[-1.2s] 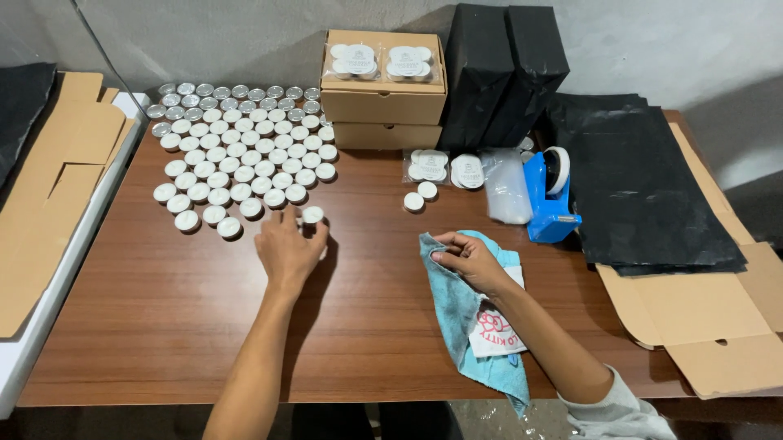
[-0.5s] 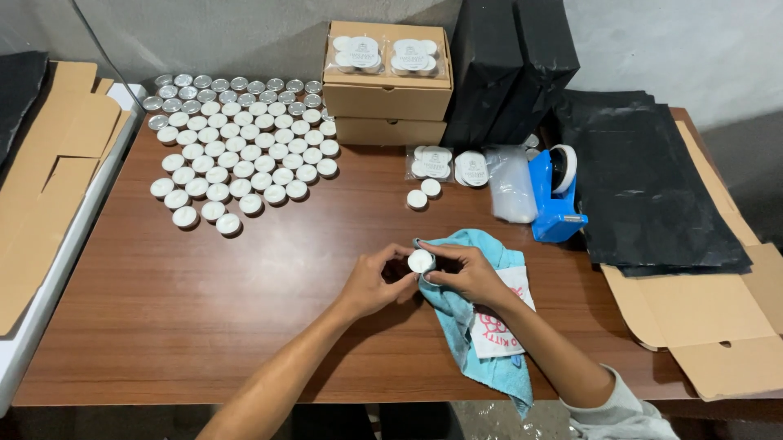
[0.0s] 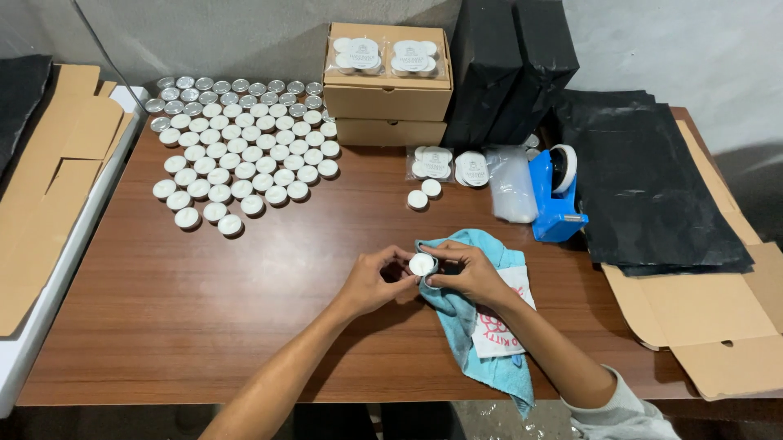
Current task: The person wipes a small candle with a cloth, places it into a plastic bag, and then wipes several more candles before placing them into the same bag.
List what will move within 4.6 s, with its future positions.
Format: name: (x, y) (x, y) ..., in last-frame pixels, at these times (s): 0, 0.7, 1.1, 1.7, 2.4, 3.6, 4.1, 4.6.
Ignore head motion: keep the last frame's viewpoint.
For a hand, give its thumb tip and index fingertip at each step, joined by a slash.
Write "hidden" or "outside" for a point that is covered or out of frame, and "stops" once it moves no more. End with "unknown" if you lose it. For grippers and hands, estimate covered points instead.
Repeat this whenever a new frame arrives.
right hand: (427, 284)/(422, 247) (425, 276)/(420, 248) (426, 275)/(422, 246) (424, 279)/(419, 249) (427, 271)/(423, 255) (426, 280)/(419, 251) (426, 275)/(420, 254) (432, 269)/(421, 245)

